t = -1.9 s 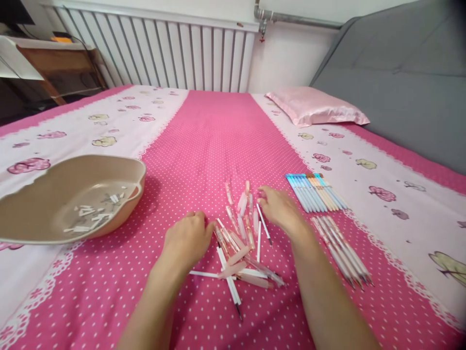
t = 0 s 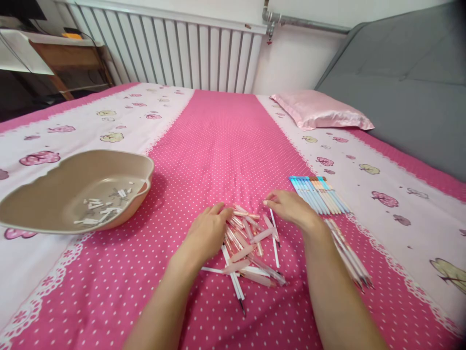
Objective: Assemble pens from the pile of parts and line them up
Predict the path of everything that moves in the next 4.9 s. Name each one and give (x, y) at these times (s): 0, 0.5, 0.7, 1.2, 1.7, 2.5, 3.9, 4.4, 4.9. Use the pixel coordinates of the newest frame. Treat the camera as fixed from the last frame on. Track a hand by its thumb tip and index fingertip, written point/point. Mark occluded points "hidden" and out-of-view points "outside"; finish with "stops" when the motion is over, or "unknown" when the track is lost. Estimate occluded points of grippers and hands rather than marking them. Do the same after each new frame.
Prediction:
pile of pink and white pen parts: (245, 247) (248, 248) (244, 243) (244, 239) (243, 252) (253, 254) stops
left hand: (220, 221)/(232, 211) (234, 223)/(243, 215) (225, 217)/(233, 207) (200, 257)/(195, 234) outside/(194, 302) outside unknown
right hand: (265, 201)/(265, 204) (248, 209)/(244, 211) (252, 215)/(244, 208) (265, 222)/(255, 214) (264, 293)/(260, 255) outside/(267, 327) outside/(266, 322) outside/(265, 322) unknown

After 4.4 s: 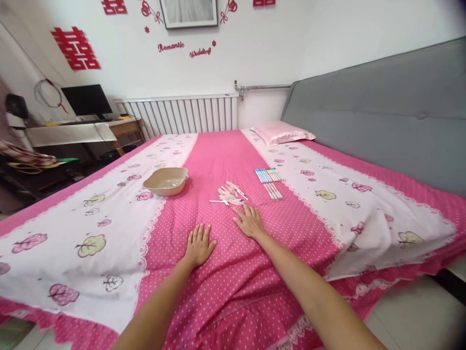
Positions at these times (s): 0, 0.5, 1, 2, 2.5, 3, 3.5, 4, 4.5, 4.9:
pile of pink and white pen parts: (231, 193) (231, 193) (231, 193) (228, 192) (228, 189) (222, 186) (214, 186) stops
translucent pen grip section: hidden hidden hidden hidden hidden hidden (229, 195) (214, 199) stops
left hand: (214, 241)/(208, 227) (214, 240)/(208, 227) (215, 240)/(209, 227) (224, 208)/(217, 201) (225, 204)/(218, 197) (226, 210)/(223, 203) (225, 210)/(223, 205) (219, 201)/(215, 196) (213, 201)/(213, 199) (214, 201)/(214, 200)

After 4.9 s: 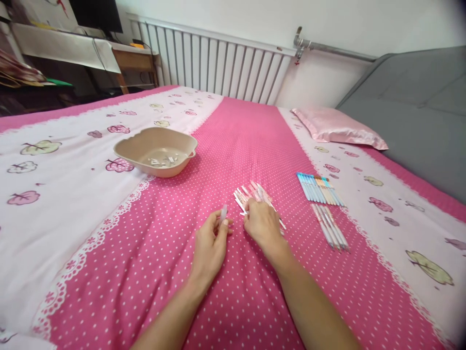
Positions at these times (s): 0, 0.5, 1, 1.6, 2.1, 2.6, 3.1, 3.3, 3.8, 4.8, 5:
translucent pen grip section: (223, 215) (224, 219) (235, 224) (235, 223) (234, 222) stops
white pen refill: (242, 204) (244, 193) (259, 183) (255, 184) (248, 188) (232, 208) (237, 206) stops
left hand: (228, 220)/(228, 212) (231, 220)/(232, 214) (239, 227)/(243, 220) (239, 228)/(243, 220) (238, 227)/(241, 217) stops
right hand: (250, 213)/(246, 210) (243, 207)/(238, 196) (251, 194)/(279, 158) (246, 201)/(265, 161) (243, 204)/(256, 165) (243, 203)/(230, 193) (281, 195)/(278, 191) (284, 205)/(279, 202) (277, 205)/(270, 202) (263, 201)/(265, 194) (265, 194)/(260, 194)

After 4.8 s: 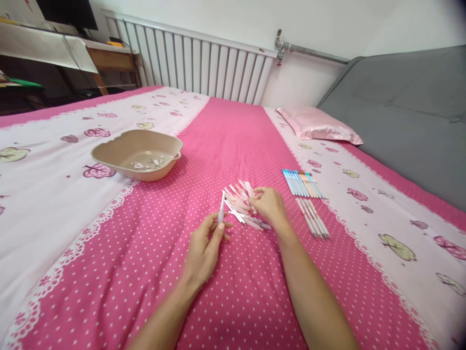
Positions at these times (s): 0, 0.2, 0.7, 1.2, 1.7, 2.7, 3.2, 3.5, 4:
pale pink pen barrel: (250, 192) (250, 191) (245, 180) (243, 179) (232, 186) (229, 190) stops
right hand: (250, 199)/(252, 192) (251, 192)/(247, 192) (240, 186)/(241, 188) (237, 188)/(233, 185) (228, 197)/(224, 193) (226, 203)/(220, 196) (223, 208)/(217, 197) (223, 210)/(219, 197) (221, 214)/(221, 200)

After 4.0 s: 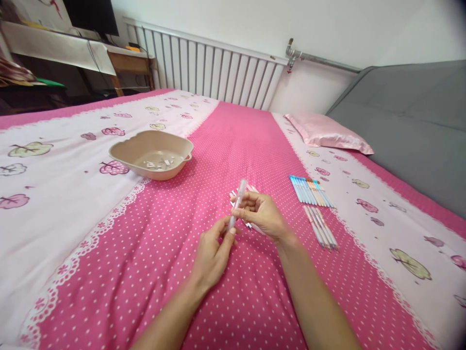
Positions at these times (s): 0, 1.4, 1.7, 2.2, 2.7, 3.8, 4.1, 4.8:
right hand: (232, 216)/(231, 202) (236, 213)/(232, 193) (231, 214)/(230, 193) (239, 209)/(232, 186) (237, 212)/(232, 190) (233, 212)/(230, 191) (230, 217)/(228, 190) (233, 214)/(228, 192)

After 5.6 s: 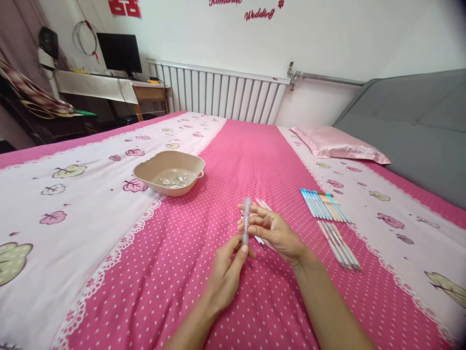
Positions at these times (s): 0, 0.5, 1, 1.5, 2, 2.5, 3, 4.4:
translucent pen grip section: (245, 240) (247, 241) (247, 242) (246, 249) (244, 244) (242, 240) (241, 239) (221, 228)
pale pink pen barrel: (247, 213) (247, 213) (249, 214) (249, 212) (248, 214) (244, 213) (242, 211) (204, 205)
left hand: (247, 243)/(253, 254) (251, 246)/(259, 243) (253, 246)/(259, 245) (247, 242)/(261, 248) (251, 243)/(259, 254) (250, 241)/(256, 247) (248, 239)/(254, 245) (222, 226)/(223, 221)
right hand: (248, 229)/(240, 208) (247, 230)/(240, 207) (246, 232)/(239, 208) (247, 230)/(237, 205) (246, 231)/(236, 205) (240, 231)/(233, 212) (237, 227)/(235, 217) (223, 235)/(225, 230)

